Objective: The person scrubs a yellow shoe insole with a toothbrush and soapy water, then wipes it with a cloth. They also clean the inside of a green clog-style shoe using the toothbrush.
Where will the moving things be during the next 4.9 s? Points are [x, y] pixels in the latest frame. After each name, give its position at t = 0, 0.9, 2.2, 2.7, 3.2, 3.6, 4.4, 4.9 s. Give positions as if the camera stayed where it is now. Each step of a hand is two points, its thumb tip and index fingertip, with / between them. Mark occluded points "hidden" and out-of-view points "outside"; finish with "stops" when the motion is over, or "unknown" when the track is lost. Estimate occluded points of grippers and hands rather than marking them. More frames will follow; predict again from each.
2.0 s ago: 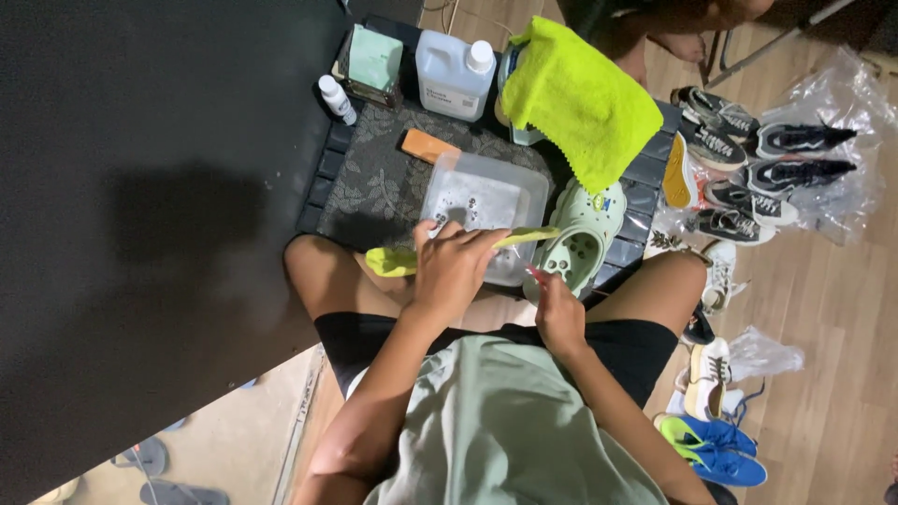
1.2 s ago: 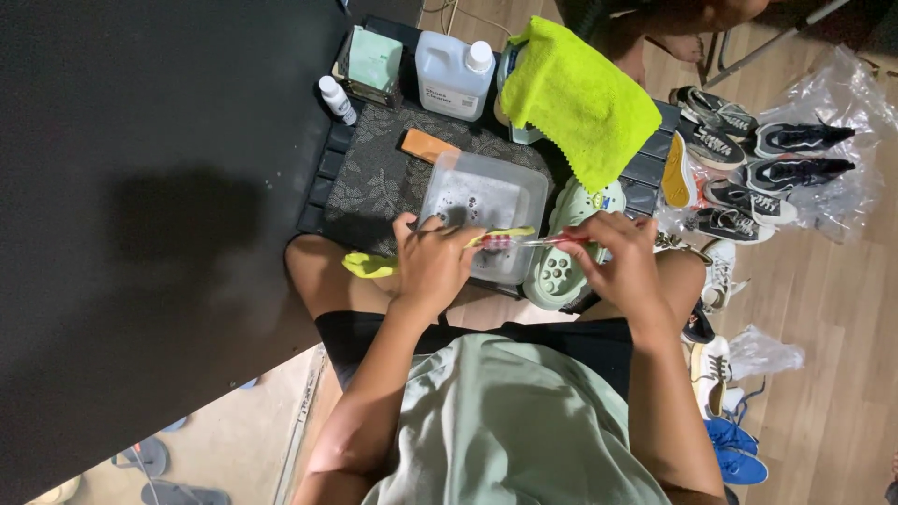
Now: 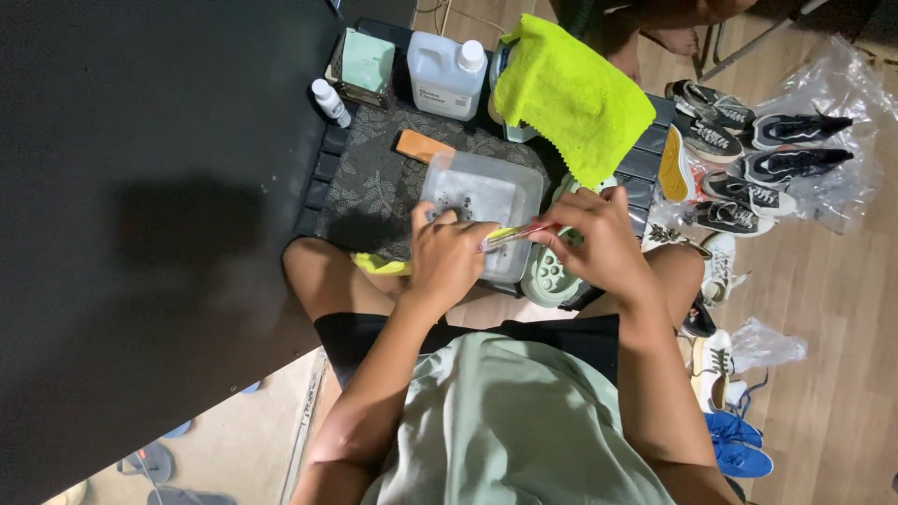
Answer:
yellow shoe insole: [438, 248] [436, 250] [410, 236] [421, 235] [429, 230] [489, 196] [383, 195] [392, 184]
red and clear toothbrush: [523, 231] [523, 233] [491, 242] [510, 245] [513, 252] stops
left hand: [475, 246]/[493, 230] [474, 242]/[490, 232] [438, 229]/[437, 209] [451, 228]/[452, 205] [457, 225]/[461, 201] [490, 200]/[493, 187] [368, 194]/[352, 196] [388, 179]/[369, 174]
right hand: [534, 233]/[544, 231] [527, 236]/[540, 232] [511, 261]/[503, 241] [536, 278]/[525, 262] [535, 271]/[539, 276] [534, 279]/[534, 273] stops

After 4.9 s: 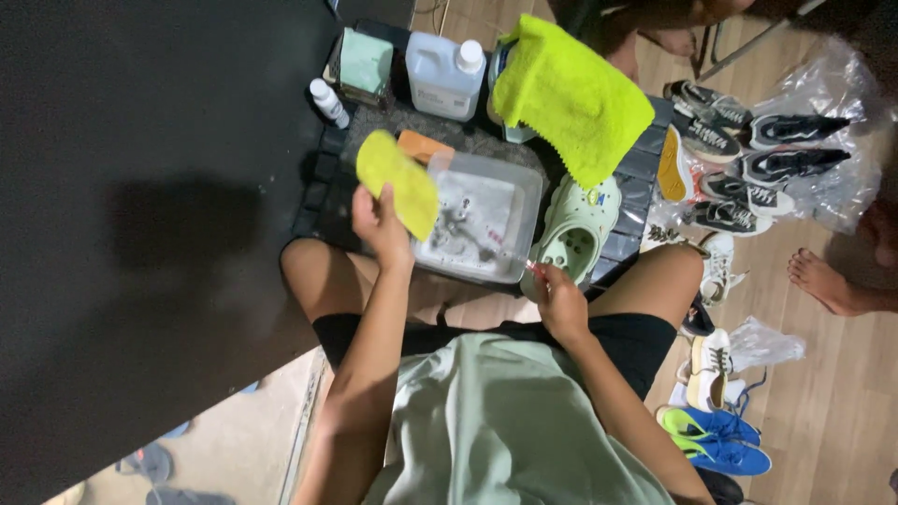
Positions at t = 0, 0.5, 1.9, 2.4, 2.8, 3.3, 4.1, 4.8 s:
yellow shoe insole: [397, 184] [445, 204] [444, 236] [445, 235] [445, 240] [446, 239] [445, 241] [430, 228]
red and clear toothbrush: [516, 257] [605, 210] [553, 227] [535, 225] [538, 227] [557, 227] [528, 227] [597, 206]
left hand: [393, 178]/[374, 173] [476, 204]/[500, 191] [485, 230]/[500, 226] [492, 231]/[505, 226] [491, 234]/[504, 231] [480, 231]/[498, 227] [487, 233]/[503, 232] [466, 226]/[478, 216]
right hand: [539, 277]/[540, 267] [615, 235]/[615, 232] [571, 231]/[577, 227] [547, 230]/[552, 226] [545, 232]/[549, 229] [573, 230]/[578, 225] [535, 228]/[544, 226] [622, 229]/[620, 225]

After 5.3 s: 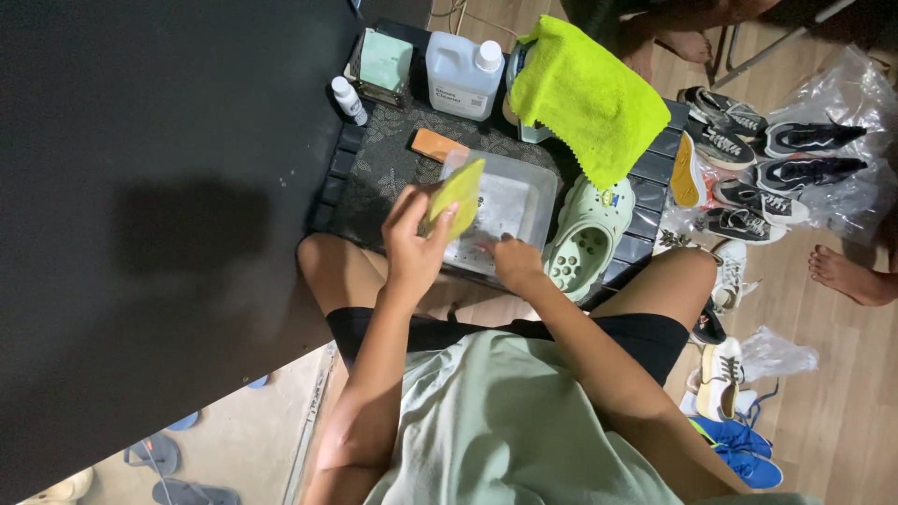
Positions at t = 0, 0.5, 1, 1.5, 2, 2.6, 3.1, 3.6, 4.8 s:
yellow shoe insole: [455, 201] [426, 190] [440, 194] [467, 193] [457, 221] [459, 249] stops
red and clear toothbrush: [491, 248] [521, 250] [532, 238] [525, 257] [589, 221] [555, 234] [561, 230] [549, 223] [547, 222]
left hand: [450, 208]/[446, 207] [416, 194]/[405, 182] [428, 199]/[417, 188] [468, 196]/[473, 183] [501, 214]/[518, 198] [505, 237]/[517, 233] [509, 230]/[518, 230] [505, 234]/[519, 223] [504, 232]/[522, 223]
right hand: [506, 258]/[504, 252] [552, 281]/[536, 252] [560, 279]/[544, 249] [560, 285]/[542, 259] [625, 231]/[618, 222] [601, 230]/[574, 230] [607, 226]/[582, 222] [591, 224]/[579, 215] [580, 223]/[573, 216]

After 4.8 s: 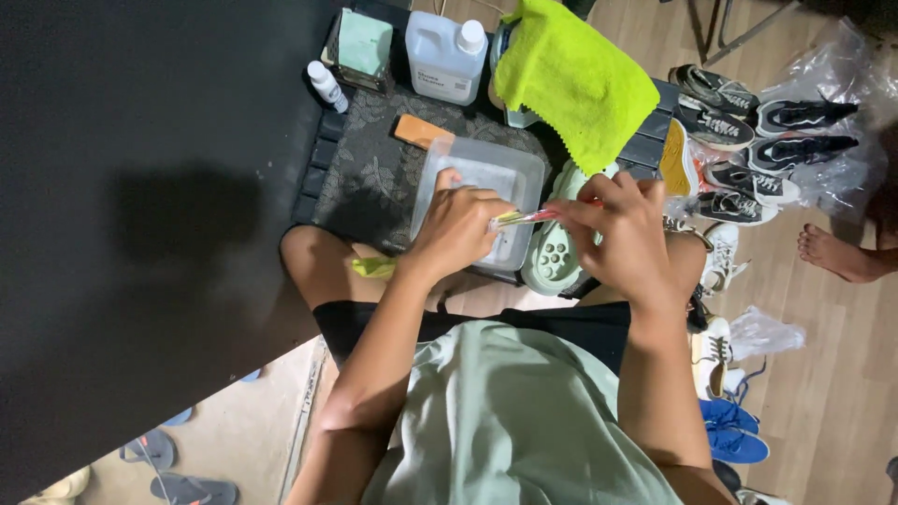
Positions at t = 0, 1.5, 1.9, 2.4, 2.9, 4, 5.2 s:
yellow shoe insole: [442, 243] [429, 247] [435, 249] [459, 200] [388, 206] [432, 211] [449, 240]
red and clear toothbrush: [535, 216] [537, 220] [539, 224] [556, 207] [484, 224] [514, 254] [524, 266]
left hand: [491, 226]/[509, 216] [481, 233]/[500, 222] [485, 232]/[501, 223] [460, 212]/[461, 198] [384, 203]/[380, 202] [426, 208]/[426, 207] [489, 226]/[505, 208]
right hand: [568, 216]/[560, 209] [572, 223]/[568, 216] [577, 223]/[569, 217] [597, 231]/[589, 233] [497, 244]/[494, 236] [553, 290]/[534, 258] [548, 286]/[536, 267]

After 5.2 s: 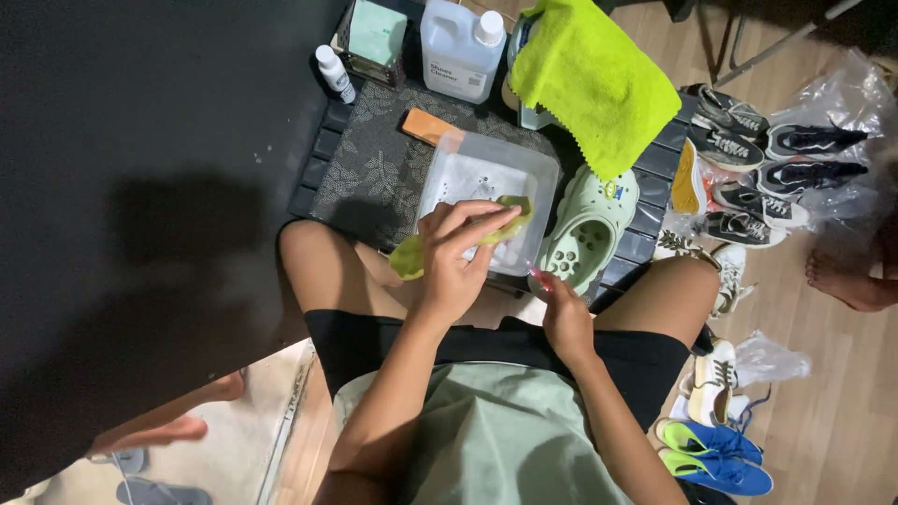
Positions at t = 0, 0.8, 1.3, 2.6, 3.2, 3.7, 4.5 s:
yellow shoe insole: [464, 238] [461, 242] [470, 244] [451, 252] [445, 258] [452, 259] [462, 232]
red and clear toothbrush: [530, 271] [577, 235] [566, 252] [575, 251] [574, 247] [557, 253] [517, 257]
left hand: [506, 227]/[525, 209] [511, 243]/[526, 216] [529, 251]/[550, 241] [516, 249]/[538, 240] [512, 245]/[531, 238] [516, 247]/[534, 240] [488, 234]/[496, 223]
right hand: [554, 293]/[542, 273] [618, 243]/[625, 228] [606, 255]/[604, 248] [609, 258]/[604, 251] [610, 256]/[608, 247] [599, 257]/[595, 248] [549, 269]/[544, 267]

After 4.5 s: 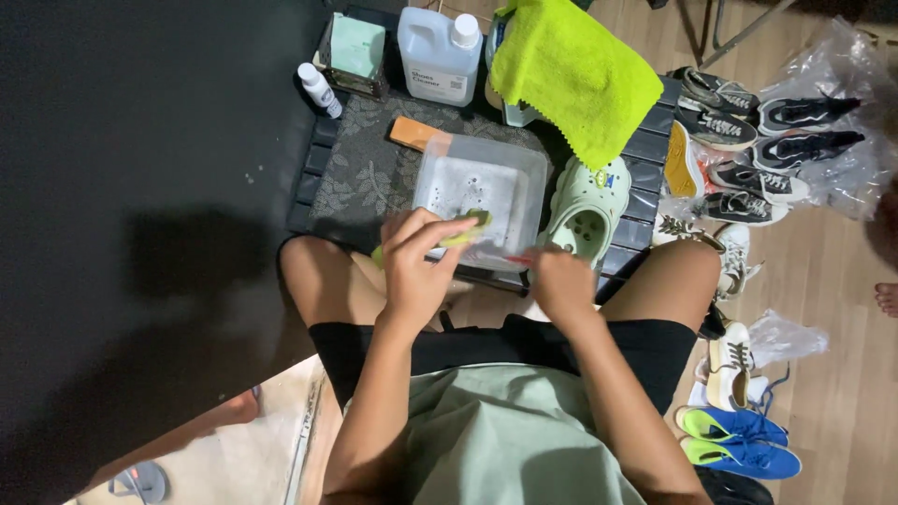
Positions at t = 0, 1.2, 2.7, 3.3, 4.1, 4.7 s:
yellow shoe insole: [446, 236] [418, 231] [467, 260] [476, 262] [488, 268] [482, 272]
red and clear toothbrush: [511, 257] [511, 244] [529, 247] [541, 238] [537, 270] [532, 260]
left hand: [472, 235]/[477, 224] [415, 241]/[412, 226] [455, 244]/[455, 225] [488, 262]/[488, 244] [496, 273]/[509, 257] [502, 269]/[512, 251]
right hand: [543, 266]/[538, 264] [546, 294]/[530, 259] [552, 278]/[548, 260] [562, 263]/[560, 256] [553, 269]/[577, 258] [562, 258]/[565, 250]

